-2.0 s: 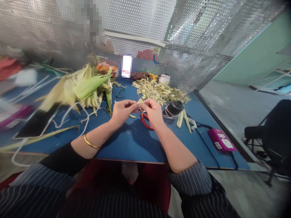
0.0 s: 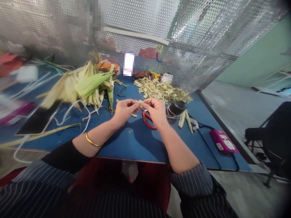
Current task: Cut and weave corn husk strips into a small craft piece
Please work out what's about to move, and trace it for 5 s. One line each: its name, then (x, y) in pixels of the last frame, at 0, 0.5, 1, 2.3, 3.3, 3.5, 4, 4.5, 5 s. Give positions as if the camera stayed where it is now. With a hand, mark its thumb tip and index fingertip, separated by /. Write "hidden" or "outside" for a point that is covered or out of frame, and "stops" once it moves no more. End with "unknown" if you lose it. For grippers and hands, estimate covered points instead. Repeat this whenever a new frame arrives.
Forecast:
red and yellow scissors: (145, 116) (145, 116) (145, 116) (141, 107) (142, 107) (142, 107) (147, 104) (147, 113) (147, 113)
small pale folded husk piece: (140, 103) (141, 103) (136, 99) (126, 89) (129, 90) (129, 90) (129, 94) (139, 102) (141, 105)
left hand: (141, 104)/(140, 106) (141, 102)/(140, 105) (138, 100)/(136, 103) (126, 91)/(124, 91) (130, 92)/(126, 95) (130, 92)/(126, 95) (131, 94)/(129, 95) (140, 101)/(138, 101) (142, 105)/(140, 106)
right hand: (142, 104)/(143, 104) (142, 104)/(144, 104) (145, 109)/(146, 108) (137, 116)/(140, 103) (138, 112)/(140, 106) (139, 111)/(141, 106) (143, 107)/(147, 103) (142, 102)/(140, 105) (141, 107)/(141, 109)

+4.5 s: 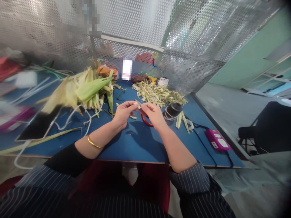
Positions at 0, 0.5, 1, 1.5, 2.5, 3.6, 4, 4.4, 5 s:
red and yellow scissors: (144, 116) (144, 116) (144, 116) (144, 116) (144, 116) (144, 116) (144, 116) (144, 116) (149, 119)
small pale folded husk piece: (138, 105) (140, 108) (141, 111) (143, 110) (144, 115) (144, 114) (138, 110) (142, 113) (136, 109)
black spool of wire: (173, 111) (173, 111) (173, 111) (173, 111) (172, 108) (166, 106) stops
left hand: (139, 104)/(137, 105) (142, 108)/(140, 109) (142, 111)/(140, 114) (144, 112)/(140, 115) (146, 115)/(142, 118) (145, 115)/(142, 118) (139, 110)/(138, 113) (142, 114)/(141, 116) (137, 109)/(136, 111)
right hand: (141, 105)/(140, 108) (140, 110)/(141, 112) (143, 112)/(142, 114) (143, 112)/(143, 114) (172, 108)/(174, 97) (162, 104)/(159, 104) (142, 115)/(139, 115) (137, 135)/(135, 136) (154, 125)/(154, 117)

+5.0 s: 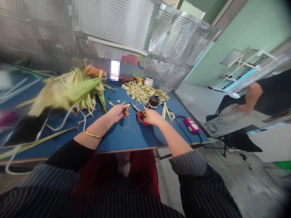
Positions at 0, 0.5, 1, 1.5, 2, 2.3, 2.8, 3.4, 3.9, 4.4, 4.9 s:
red and yellow scissors: (140, 113) (151, 123) (148, 114) (148, 116) (153, 115) stops
small pale folded husk piece: (128, 105) (129, 105) (129, 106) (131, 103) (122, 103) (124, 105) (125, 108) (130, 105) (128, 103) (128, 101) (126, 106)
green husk craft sprig: hidden hidden hidden hidden (126, 112) (126, 112) (126, 112) (126, 112) (117, 103) (124, 104) (124, 109)
short length of thin wire: (129, 118) (129, 119) (128, 119) (127, 118) (120, 104) (124, 105) (125, 111) (130, 118) (126, 113) (129, 110) (122, 117)
left hand: (129, 106)/(129, 108) (129, 106)/(128, 108) (130, 106)/(129, 108) (131, 103)/(130, 106) (124, 104)/(122, 107) (125, 106)/(125, 109) (124, 107)/(124, 109) (126, 110)/(127, 110) (114, 104)/(114, 105) (122, 104)/(121, 106) (125, 104)/(123, 107)
right hand: (145, 119)/(144, 112) (153, 121)/(149, 124) (147, 109)/(146, 115) (148, 118)/(150, 114) (123, 103)/(122, 103) (125, 106)/(124, 106) (124, 108)/(127, 109) (130, 105)/(132, 107) (129, 104)/(131, 105) (128, 102)/(130, 103) (127, 106)/(129, 106)

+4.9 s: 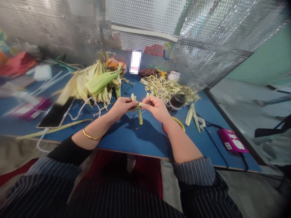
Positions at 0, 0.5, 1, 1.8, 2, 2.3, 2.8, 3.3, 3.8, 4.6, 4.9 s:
green husk craft sprig: (139, 107) (141, 109) (137, 104) (140, 105) (139, 103) (138, 99) (142, 105) (142, 106) (142, 109) (137, 109) (137, 109)
short length of thin wire: (135, 116) (137, 117) (136, 115) (137, 117) (135, 116) (133, 117) (136, 116) (136, 115) (136, 116) (143, 110) (143, 110)
right hand: (142, 105)/(144, 105) (143, 105)/(145, 105) (141, 104)/(143, 105) (142, 104)/(145, 106) (145, 102)/(144, 103) (139, 109)/(134, 112) (143, 104)/(143, 105) (143, 101)/(146, 103) (143, 102)/(148, 98) (142, 105)/(141, 107) (144, 105)/(142, 107)

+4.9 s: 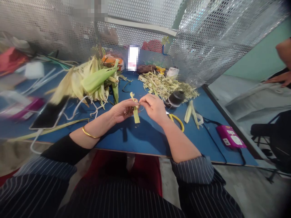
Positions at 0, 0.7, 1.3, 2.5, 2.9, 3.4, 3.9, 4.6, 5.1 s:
green husk craft sprig: (135, 107) (138, 110) (136, 108) (130, 100) (131, 101) (136, 107) (135, 107) (138, 113) (133, 99)
short length of thin wire: (141, 108) (143, 113) (142, 109) (131, 115) (136, 106) (139, 106) (137, 104) (145, 116) (135, 103)
left hand: (139, 104)/(138, 103) (141, 109)/(140, 107) (138, 104)/(136, 106) (132, 97)/(130, 98) (134, 98)/(132, 99) (138, 104)/(136, 105) (138, 104)/(136, 105) (142, 113)/(142, 113) (135, 97)/(134, 98)
right hand: (142, 102)/(140, 105) (140, 106)/(142, 108) (142, 103)/(140, 106) (138, 110)/(137, 108) (140, 105)/(140, 107) (140, 105)/(139, 105) (140, 103)/(138, 106) (141, 106)/(143, 108) (138, 107)/(137, 110)

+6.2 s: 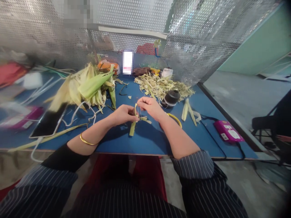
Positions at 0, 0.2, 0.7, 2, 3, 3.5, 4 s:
green husk craft sprig: (136, 118) (137, 115) (128, 103) (135, 110) (130, 108) (136, 117) (127, 100)
short length of thin wire: (140, 112) (139, 111) (132, 104) hidden (133, 107) (140, 110) (131, 103)
left hand: (139, 120)/(138, 118) (139, 117)/(140, 112) (131, 101)/(129, 101) (138, 110)/(138, 107) (135, 106)/(133, 106) (140, 119)/(139, 114) (130, 100)/(128, 99)

